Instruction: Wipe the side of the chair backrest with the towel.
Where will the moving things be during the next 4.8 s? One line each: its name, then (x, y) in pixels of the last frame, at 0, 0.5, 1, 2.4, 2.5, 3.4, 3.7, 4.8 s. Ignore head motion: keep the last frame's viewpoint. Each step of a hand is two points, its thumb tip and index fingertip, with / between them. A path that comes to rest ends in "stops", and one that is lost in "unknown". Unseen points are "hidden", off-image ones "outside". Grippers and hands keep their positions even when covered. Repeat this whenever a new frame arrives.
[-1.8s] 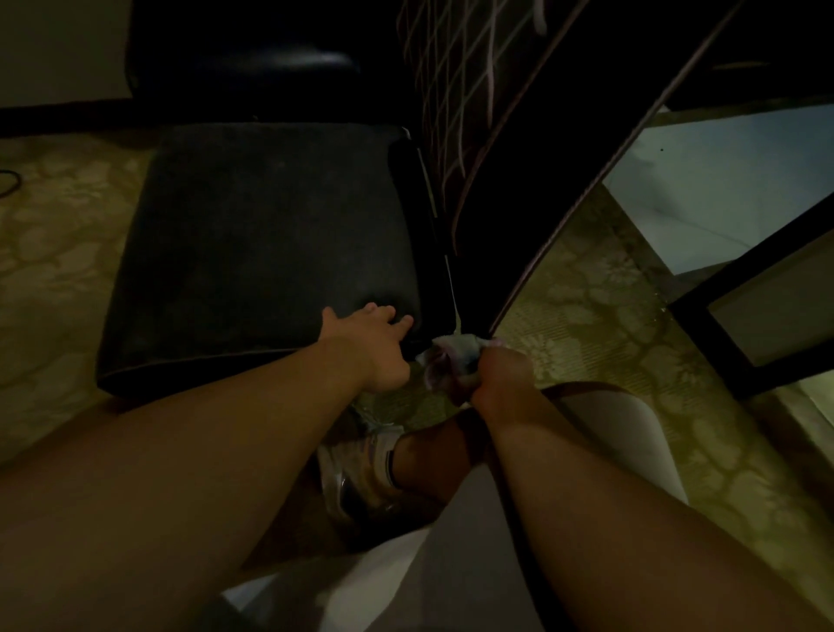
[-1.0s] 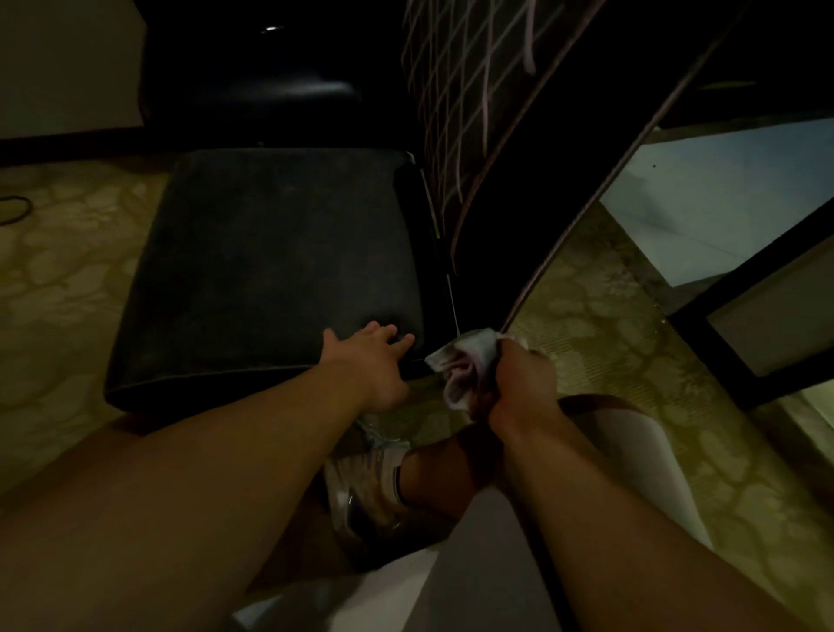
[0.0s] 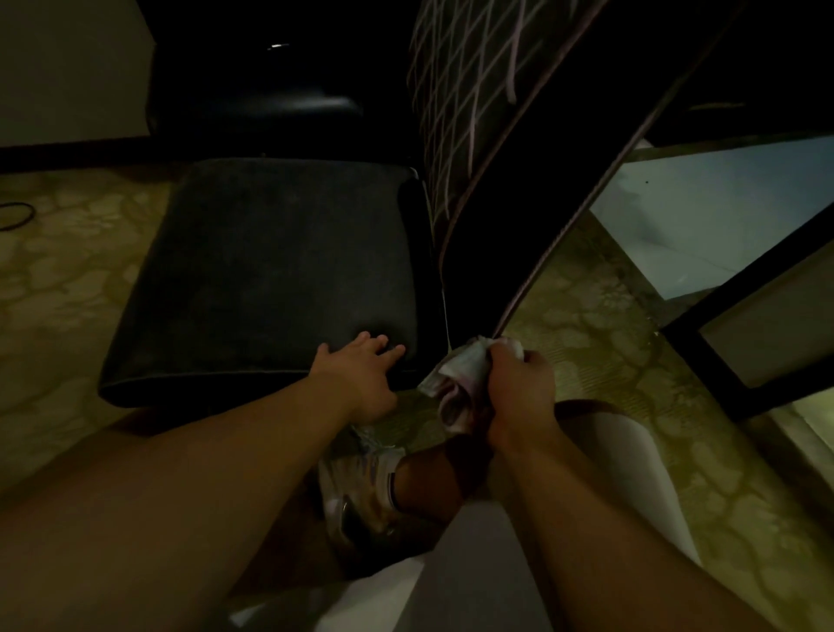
pink and white towel: (463, 381) (460, 374) (451, 384) (455, 388) (456, 389) (456, 391) (472, 376) (479, 372)
left hand: (397, 393)/(403, 340) (383, 399)/(395, 344) (381, 395)/(386, 348) (378, 406)/(381, 350) (382, 397)/(382, 354) (381, 407)/(379, 352) (402, 374)/(406, 346) (459, 242)/(494, 257)
right hand: (493, 344)/(486, 351) (492, 340)/(484, 349) (490, 340)/(487, 346) (486, 338)/(483, 345) (481, 342)/(477, 351) (479, 344)/(473, 351) (499, 323)/(495, 330) (495, 314)/(497, 334)

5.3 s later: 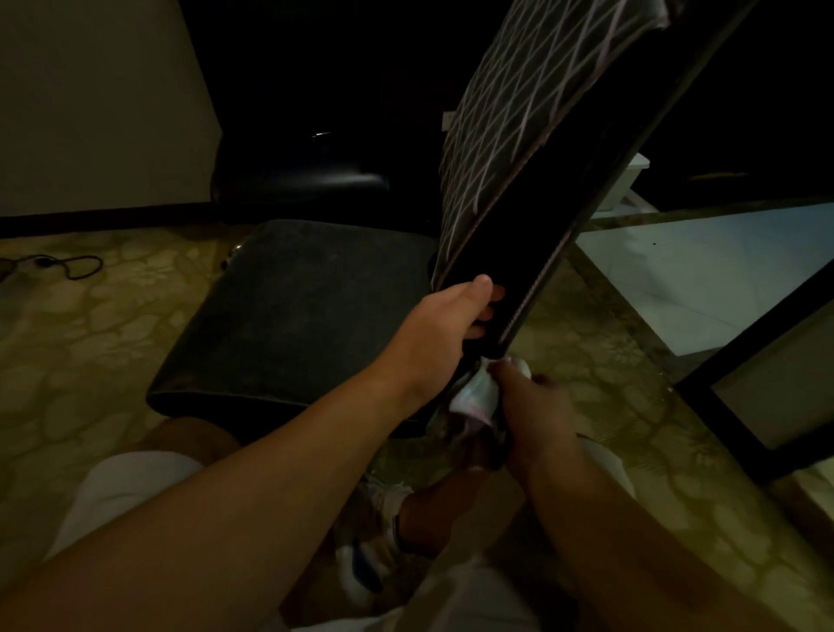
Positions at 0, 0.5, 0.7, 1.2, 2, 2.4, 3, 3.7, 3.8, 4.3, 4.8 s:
pink and white towel: (478, 404) (484, 396) (500, 371) (491, 389) (510, 353) (519, 345) (509, 352) (552, 289) (539, 310) (566, 258) (564, 222)
dark swivel chair with diamond-stitched backrest: (427, 285) (428, 286) (429, 284) (430, 281) (431, 276) (434, 273) (435, 261) (439, 248) (439, 246) (437, 237) (441, 226)
left hand: (476, 279)/(501, 291) (476, 309)/(494, 301) (482, 291)/(502, 289) (479, 263)/(507, 269) (497, 240)/(521, 261) (520, 219)/(530, 250) (505, 203)/(543, 236) (518, 179)/(563, 199) (515, 172)/(557, 190) (520, 180)/(564, 176) (528, 163)/(567, 163)
right hand: (487, 355)/(483, 368) (505, 340)/(489, 353) (511, 321)/(496, 332) (514, 330)/(505, 345) (534, 291)/(518, 307) (545, 278)/(541, 292) (536, 287)/(519, 308) (573, 217)/(555, 232) (566, 237)/(552, 260) (556, 225)/(590, 221) (541, 204)/(583, 209)

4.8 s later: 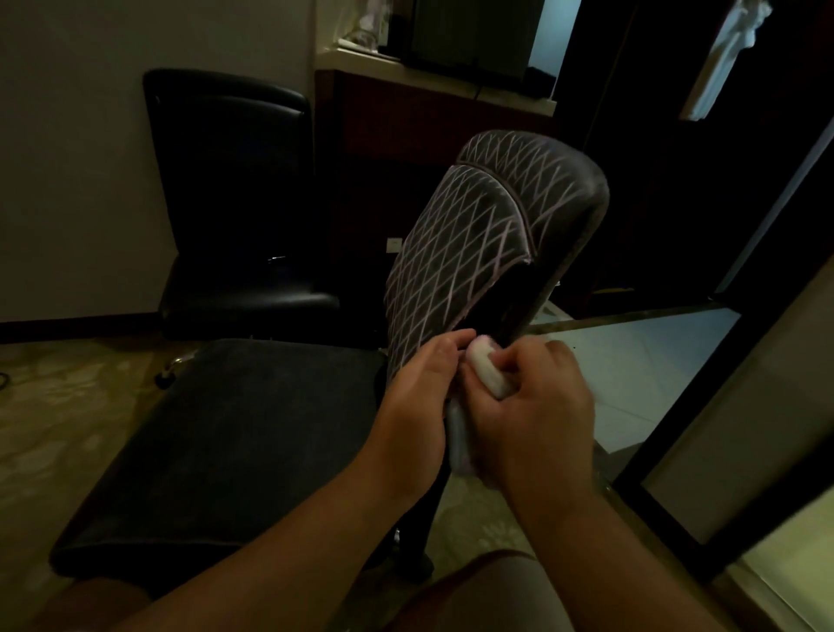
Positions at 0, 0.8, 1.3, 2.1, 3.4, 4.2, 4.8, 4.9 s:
pink and white towel: (480, 378) (504, 366) (430, 512) (445, 490) (399, 551) (361, 560) (366, 560) (374, 550)
dark swivel chair with diamond-stitched backrest: (387, 377) (386, 380) (383, 395) (382, 395) (344, 418) stops
left hand: (448, 346)/(478, 335) (463, 358)/(501, 356) (396, 419)/(413, 458) (345, 510)/(334, 490) (359, 550)/(381, 510) (345, 563)/(350, 526) (345, 556)/(373, 535) (349, 567)/(379, 546)
right hand: (462, 364)/(492, 370) (512, 310)/(538, 331) (429, 446)/(446, 456) (456, 444)/(469, 437) (399, 511)/(401, 517) (401, 520)/(386, 498) (394, 501)/(360, 530) (399, 492)/(371, 516)

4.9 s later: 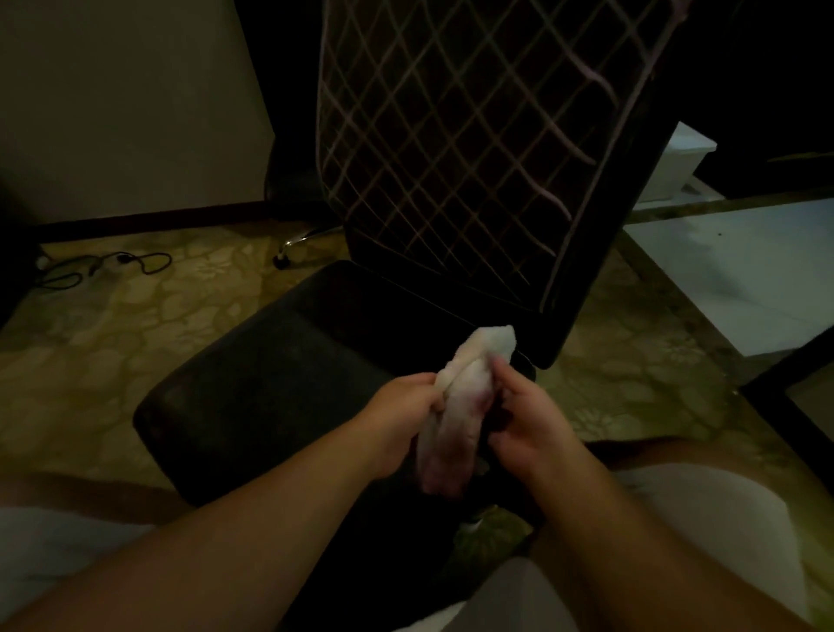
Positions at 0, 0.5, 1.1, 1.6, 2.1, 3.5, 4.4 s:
pink and white towel: (463, 405) (495, 435) (540, 416) (535, 374) (536, 378) (526, 368) (505, 350)
left hand: (438, 415)/(467, 401) (469, 386)/(476, 379) (513, 383)/(519, 352) (505, 399)/(511, 362) (506, 396)/(511, 361) (506, 396)/(509, 358) (507, 395)/(504, 360)
right hand: (490, 355)/(460, 377) (509, 390)/(504, 391) (558, 368)/(558, 371) (527, 374)/(529, 366) (541, 370)/(537, 371) (531, 398)/(515, 361) (509, 350)/(503, 337)

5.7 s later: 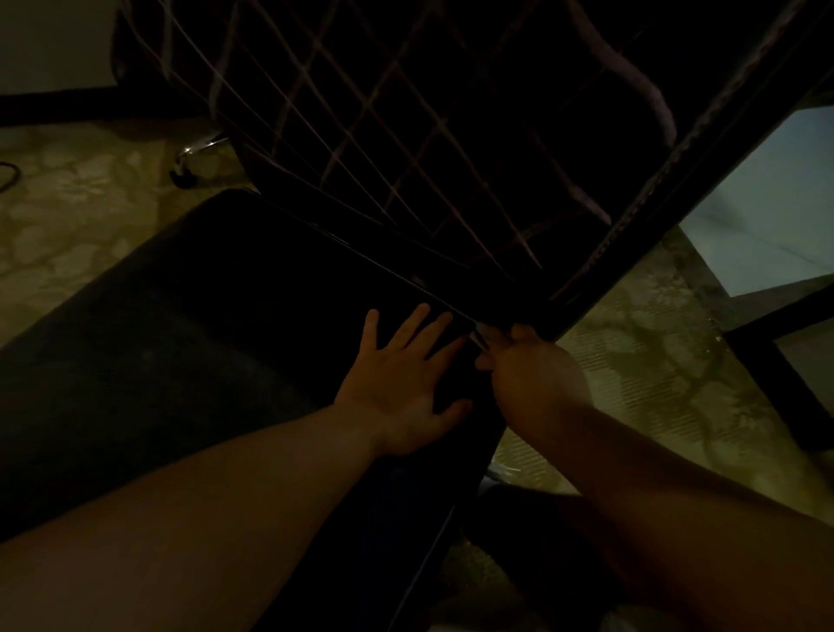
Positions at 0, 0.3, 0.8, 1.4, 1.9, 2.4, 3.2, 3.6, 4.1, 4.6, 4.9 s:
pink and white towel: (481, 340) (495, 352) (498, 348) (477, 323) (501, 352) (512, 352) (458, 327) (467, 335) (459, 327) (454, 327) hidden
left hand: (472, 397)/(465, 329) (471, 399)/(463, 338) (472, 401)/(456, 349) (472, 398)/(459, 346) (470, 398)/(455, 349) (471, 399)/(460, 345) (474, 398)/(465, 338) (461, 392)/(449, 315) (454, 388)/(445, 326) stops
right hand: (487, 360)/(479, 330) (504, 377)/(489, 374) (513, 365)/(504, 364) (487, 338)/(480, 331) (508, 387)/(501, 340) (520, 363)/(521, 345) (470, 336)/(467, 325) (481, 343)/(476, 337) (475, 337)/(473, 330) (472, 332)/(467, 326) (474, 334)/(472, 346)

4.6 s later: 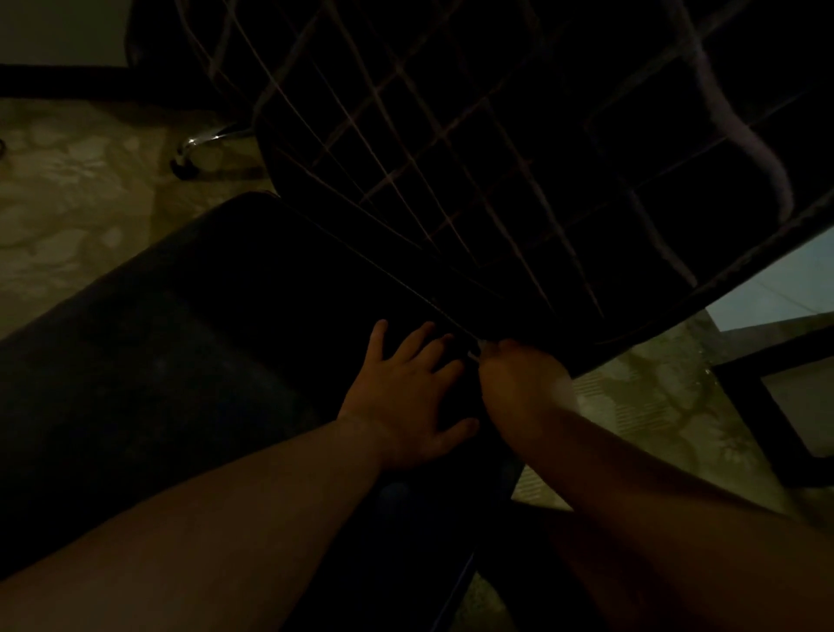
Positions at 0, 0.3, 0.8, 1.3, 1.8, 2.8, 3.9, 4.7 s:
left hand: (478, 420)/(465, 354) (482, 420)/(465, 355) (481, 416)/(459, 346) (478, 412)/(460, 342) (448, 394)/(452, 324) (448, 392)/(437, 329) (445, 391)/(431, 326) (411, 356)/(415, 303)
right hand: (496, 362)/(489, 355) (499, 365)/(494, 376) (490, 356)/(484, 363) (482, 350)/(474, 336) (477, 359)/(476, 361) (457, 339)/(455, 341) (455, 339)/(456, 347) (439, 327)/(441, 331)

